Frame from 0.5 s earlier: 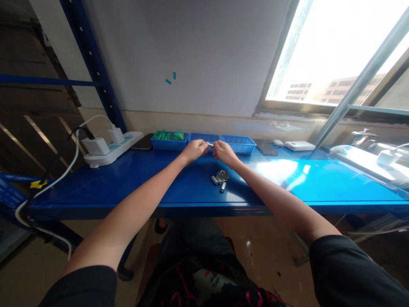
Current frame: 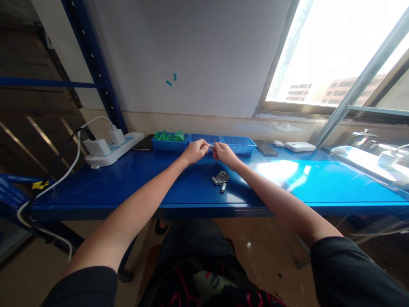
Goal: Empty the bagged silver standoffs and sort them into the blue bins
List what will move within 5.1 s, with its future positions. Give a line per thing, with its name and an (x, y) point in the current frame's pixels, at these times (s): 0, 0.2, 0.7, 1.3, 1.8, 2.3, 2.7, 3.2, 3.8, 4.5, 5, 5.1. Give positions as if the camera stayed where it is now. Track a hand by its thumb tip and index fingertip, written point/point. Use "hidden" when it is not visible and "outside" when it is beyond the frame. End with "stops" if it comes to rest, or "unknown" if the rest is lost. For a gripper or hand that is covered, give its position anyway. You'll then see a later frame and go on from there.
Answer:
silver standoff: (211, 146) (210, 145) (211, 146) (219, 131) hidden hidden hidden hidden hidden hidden hidden hidden
silver standoff: (215, 181) (215, 181) (215, 181) (215, 181) (208, 161) (201, 159) (205, 154) (207, 149) stops
left hand: (208, 146)/(208, 150) (208, 147)/(208, 150) (208, 146)/(209, 148) (215, 169)/(214, 158) (208, 162)/(210, 162) (200, 160)/(199, 159) (203, 152)/(203, 153) (207, 153)/(206, 149) (206, 149)/(205, 155) (206, 148)/(205, 152) stops
right hand: (214, 143)/(213, 151) (213, 143)/(212, 151) (213, 144)/(214, 149) (222, 134)/(222, 131) (220, 145)/(217, 143) (215, 153)/(209, 150) (206, 159)/(206, 150) (207, 150)/(207, 151) (208, 151)/(207, 149) (208, 151)/(208, 147) stops

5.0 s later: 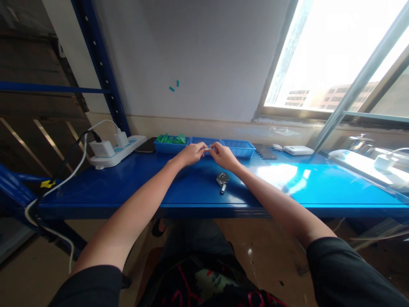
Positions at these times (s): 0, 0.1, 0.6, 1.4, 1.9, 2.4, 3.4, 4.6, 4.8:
left hand: (207, 150)/(207, 152) (207, 149)/(207, 153) (209, 154)/(208, 152) (208, 154)/(208, 153) (208, 149)/(207, 153) (207, 147)/(207, 151) (208, 148)/(207, 154) (213, 167)/(212, 165) (212, 165)/(210, 164)
right hand: (209, 151)/(209, 149) (209, 153)/(208, 147) (210, 149)/(213, 156) (210, 149)/(212, 157) (210, 150)/(210, 151) (209, 149)/(209, 147) (214, 147)/(212, 153) (218, 157)/(215, 160) (215, 159)/(213, 162)

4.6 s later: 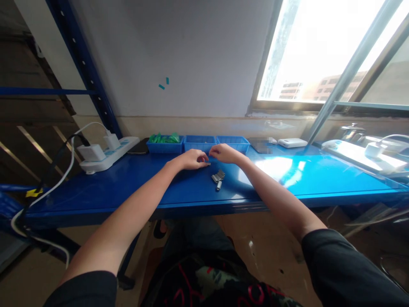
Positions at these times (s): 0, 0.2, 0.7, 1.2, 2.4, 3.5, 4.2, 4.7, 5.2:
silver standoff: (207, 162) (206, 158) (204, 152) (205, 149) stops
left hand: (207, 164)/(207, 163) (207, 162)/(205, 161) (204, 153)/(203, 153) (204, 151)/(207, 151) (202, 148)/(204, 149) (205, 150)/(203, 148) (205, 148)/(204, 148) (206, 147)/(205, 149) (206, 149)/(205, 152)
right hand: (213, 154)/(209, 157) (209, 157)/(207, 159) (205, 152)/(205, 153) (206, 148)/(207, 151) (209, 151)/(204, 147) (205, 147)/(203, 145) stops

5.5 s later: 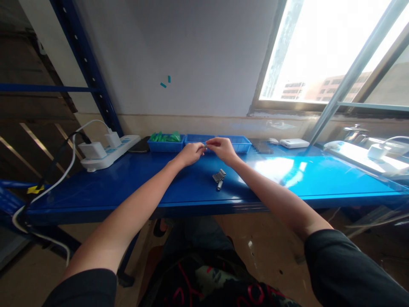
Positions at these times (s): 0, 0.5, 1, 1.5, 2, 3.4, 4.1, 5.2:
silver standoff: (206, 148) (206, 147) (204, 146) (204, 146) (206, 145) (226, 135) hidden hidden
silver standoff: hidden hidden hidden hidden (215, 177) (215, 177) (210, 166) (203, 159)
left hand: (206, 148)/(206, 153) (206, 148)/(206, 152) (206, 146)/(206, 151) (205, 148)/(205, 147) (206, 147)/(205, 148) (215, 164)/(213, 153) (214, 170)/(213, 163) (204, 161)/(201, 159)
right hand: (207, 146)/(205, 144) (207, 145)/(206, 143) (204, 146)/(204, 144) (205, 145)/(206, 144) (207, 143)/(209, 151) (226, 134)/(227, 136) (219, 136)/(218, 135) (208, 159)/(203, 159)

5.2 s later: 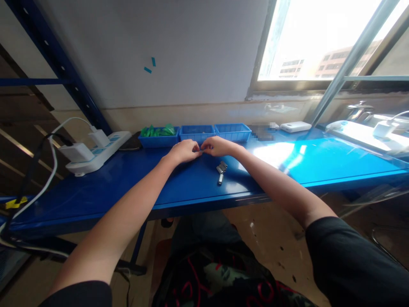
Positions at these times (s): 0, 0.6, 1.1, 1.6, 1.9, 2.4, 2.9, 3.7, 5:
silver standoff: (200, 151) (198, 144) (200, 142) (198, 143) (198, 142) (199, 139) stops
left hand: (201, 153)/(198, 151) (196, 141)/(195, 146) (197, 143)/(196, 147) (197, 145)/(195, 150) (201, 147)/(198, 141) (200, 141)/(198, 142) (200, 142)/(200, 141) (199, 141)/(202, 139) (200, 133)/(195, 147)
right hand: (206, 151)/(200, 150) (202, 147)/(201, 145) (203, 144)/(201, 142) (204, 143)/(202, 141) (202, 139)/(203, 143) (203, 143)/(200, 138) (205, 141)/(202, 141) (205, 143)/(202, 143) (200, 140)/(202, 143)

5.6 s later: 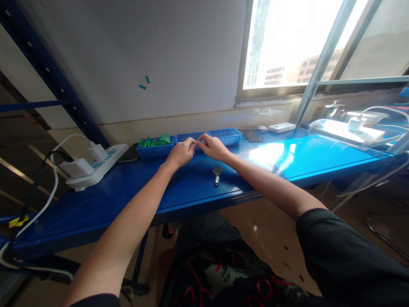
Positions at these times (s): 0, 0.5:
silver standoff: (194, 143) (208, 136)
left hand: (196, 145)/(197, 147) (204, 155)/(197, 153)
right hand: (198, 143)/(199, 143) (207, 136)/(209, 137)

